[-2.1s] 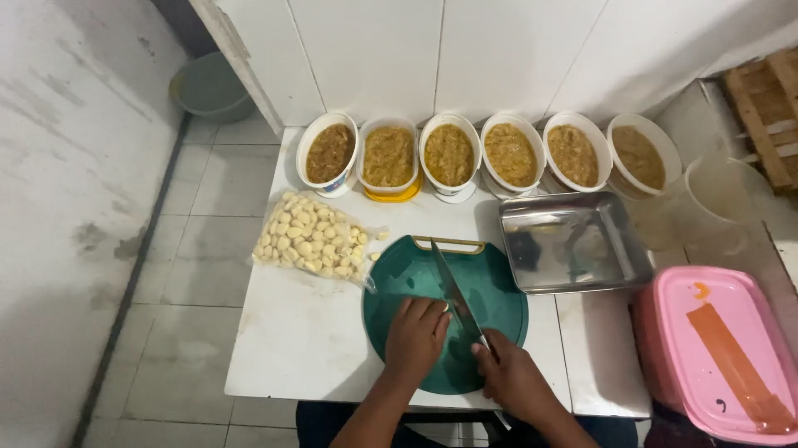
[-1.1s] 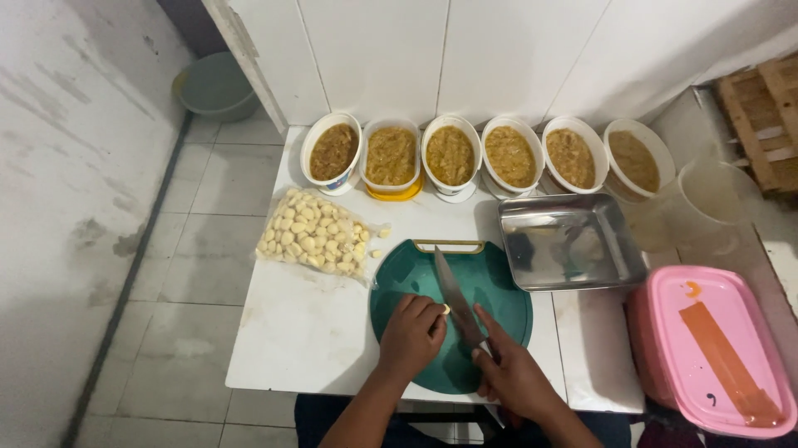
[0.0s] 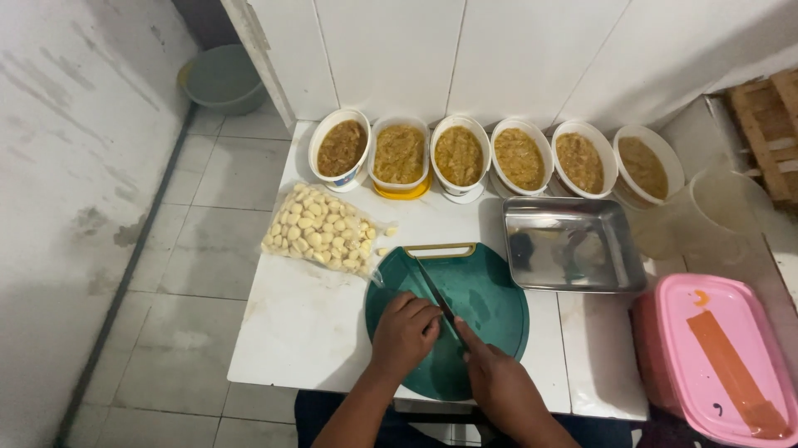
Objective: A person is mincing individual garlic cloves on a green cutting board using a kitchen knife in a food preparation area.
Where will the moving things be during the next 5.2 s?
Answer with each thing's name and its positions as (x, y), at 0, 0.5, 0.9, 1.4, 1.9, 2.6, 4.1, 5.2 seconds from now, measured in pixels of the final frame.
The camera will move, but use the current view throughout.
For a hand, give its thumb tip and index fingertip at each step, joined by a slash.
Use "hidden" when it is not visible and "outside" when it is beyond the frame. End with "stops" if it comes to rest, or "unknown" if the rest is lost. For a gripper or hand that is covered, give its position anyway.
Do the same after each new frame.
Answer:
kitchen knife with red handle: (454, 322) (445, 312) (453, 325) (441, 309) (454, 326) (457, 334) (437, 311) (440, 314)
right hand: (468, 362)/(460, 319) (462, 352)/(453, 310) (471, 364)/(459, 322) (459, 348)/(449, 307) (468, 363)/(458, 321) (473, 364)/(462, 322) (454, 349)/(444, 305) (455, 349)/(446, 306)

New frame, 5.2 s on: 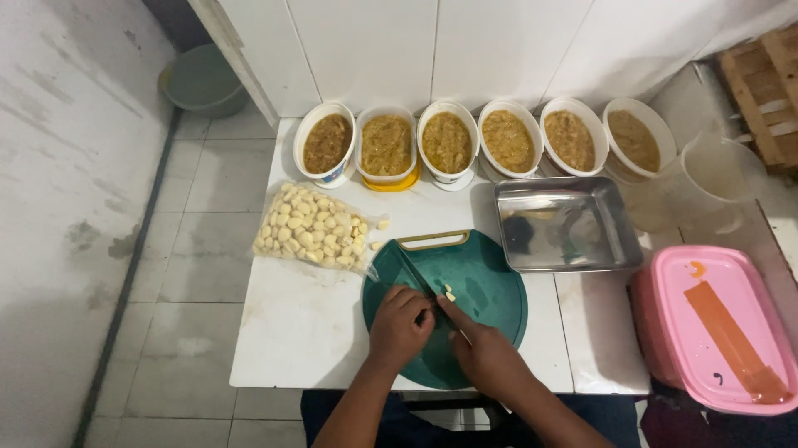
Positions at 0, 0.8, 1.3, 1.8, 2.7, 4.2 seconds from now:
kitchen knife with red handle: (438, 304) (445, 317) (467, 320) (465, 306) (483, 313) (440, 312)
peeled garlic clove: (375, 246) (375, 246) (375, 246) (375, 246) hidden (431, 306)
left hand: (427, 307)/(429, 311) (426, 307)/(428, 313) (431, 291)/(431, 294) (431, 328)/(421, 310) (373, 253)/(375, 254) (426, 313)/(431, 311)
right hand: (455, 338)/(443, 296) (456, 342)/(445, 301) (479, 339)/(468, 302) (481, 334)/(467, 294) (495, 330)/(491, 293) (462, 348)/(445, 307)

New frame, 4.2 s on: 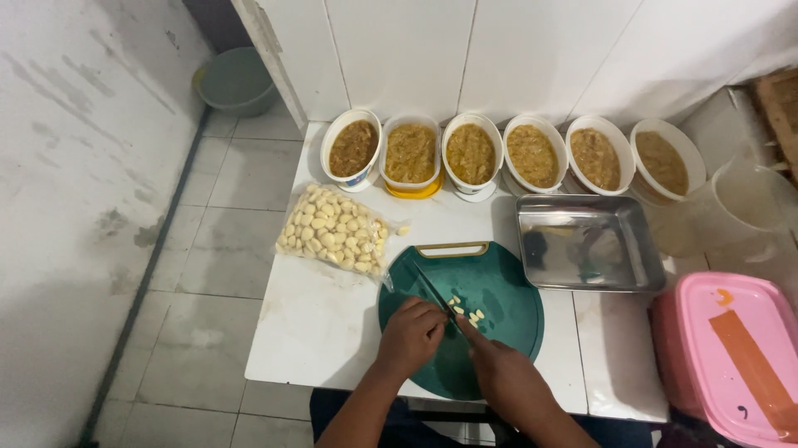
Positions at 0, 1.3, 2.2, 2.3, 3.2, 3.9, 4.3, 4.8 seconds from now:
kitchen knife with red handle: (455, 321) (461, 324) (453, 327) (448, 321) (463, 332) (455, 323) (472, 327) (498, 327)
left hand: (441, 321)/(446, 320) (442, 321)/(446, 319) (438, 324)/(439, 329) (438, 323)/(437, 331) (443, 316)/(441, 315) (441, 315)/(438, 317) (443, 308)/(442, 312) (415, 244)/(421, 231)
right hand: (475, 359)/(461, 317) (477, 356)/(463, 318) (467, 354)/(456, 313) (463, 348)/(450, 309) (481, 366)/(468, 327) (472, 360)/(460, 317) (481, 345)/(472, 309) (517, 351)/(510, 332)

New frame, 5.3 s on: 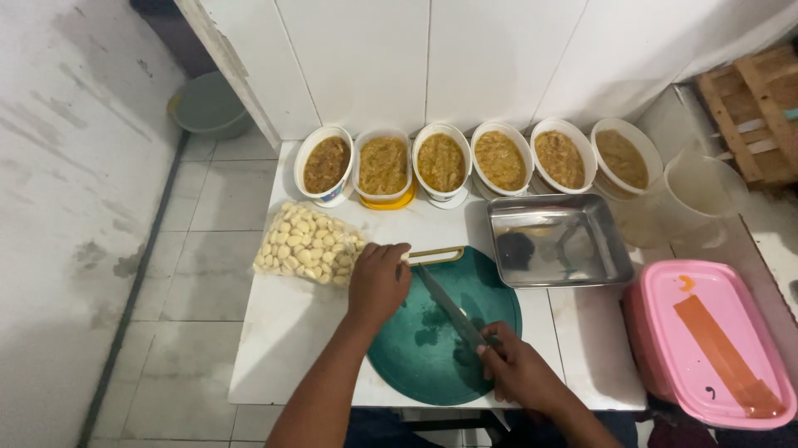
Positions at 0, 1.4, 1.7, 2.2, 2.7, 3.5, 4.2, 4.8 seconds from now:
kitchen knife with red handle: (469, 333) (431, 321) (440, 328) (439, 334) (440, 332) (428, 323) (452, 334) (431, 329)
peeled garlic clove: (404, 256) (426, 319) (424, 324) stops
left hand: (403, 262)/(409, 245) (422, 330)/(426, 323) (424, 329)/(428, 324) (420, 331)/(426, 327) (423, 329)/(426, 326) (419, 332)/(423, 330) stops
right hand: (480, 348)/(480, 342) (451, 356)/(438, 318) (462, 361)/(452, 326) (455, 365)/(442, 327) (456, 357)/(444, 323) (443, 354)/(431, 314) (467, 360)/(457, 323) (448, 368)/(435, 325)

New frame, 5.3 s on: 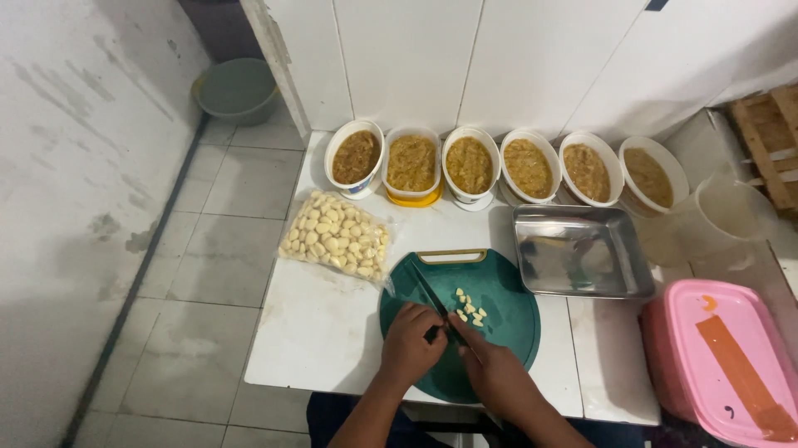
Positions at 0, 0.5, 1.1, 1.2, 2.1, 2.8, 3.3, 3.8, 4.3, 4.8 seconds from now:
kitchen knife with red handle: (449, 322) (479, 344) (458, 337) (455, 333) (484, 338) (455, 332) (465, 340) (509, 329) (489, 336) (471, 338)
pile of garlic slices: (470, 307) (470, 307) (470, 307) (470, 307) (470, 307) (470, 307) (470, 307) (471, 311) (458, 323) (465, 321)
left hand: (438, 329)/(440, 329) (442, 326)/(443, 325) (439, 328)/(442, 328) (438, 327)/(442, 328) (444, 323)/(444, 321) (438, 324)/(439, 327) (441, 322)/(441, 320) (455, 316)/(458, 314) (431, 343)/(423, 307) (492, 422)/(474, 338)
right hand: (463, 352)/(453, 313) (499, 374)/(487, 337) (473, 373)/(461, 332) (468, 365)/(458, 320) (496, 361)/(485, 323) (467, 362)/(456, 322) (479, 358)/(463, 325) (513, 344)/(516, 326) (500, 358)/(506, 346) (490, 373)/(504, 356)

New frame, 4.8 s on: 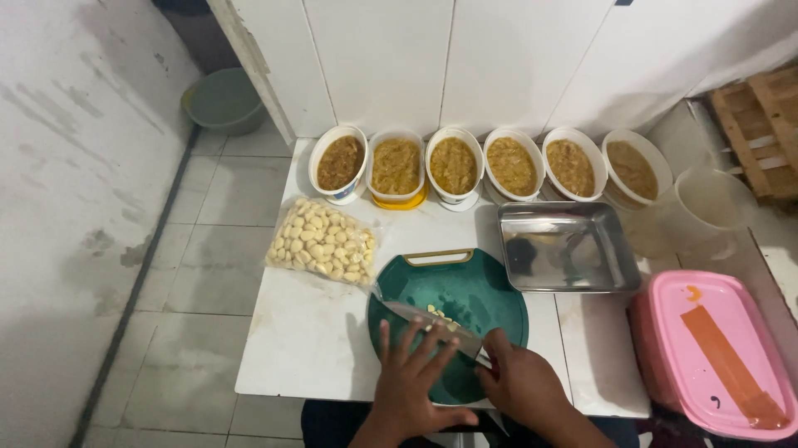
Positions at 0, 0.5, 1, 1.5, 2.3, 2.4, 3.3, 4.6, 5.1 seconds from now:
kitchen knife with red handle: (460, 340) (507, 363) (548, 340) (537, 337) (504, 336) (496, 335) (465, 369) (465, 341) (450, 336)
pile of garlic slices: (440, 320) (440, 320) (440, 320) (449, 327) (451, 327) (451, 327) (451, 327) (462, 315) (461, 317)
left hand: (479, 424)/(458, 340) (482, 387)/(460, 317) (499, 402)/(504, 369) (513, 384)/(509, 382) (391, 293)/(386, 279) (385, 275)/(382, 261) (368, 265)/(368, 260) (427, 339)/(427, 327) (436, 335)/(441, 325)
right hand: (480, 373)/(493, 356) (533, 400)/(540, 374) (565, 371)/(557, 358) (550, 364)/(544, 351) (508, 358)/(509, 362) (503, 358)/(504, 364) (484, 390)/(502, 408) (475, 374)/(468, 327) (468, 377)/(457, 333)

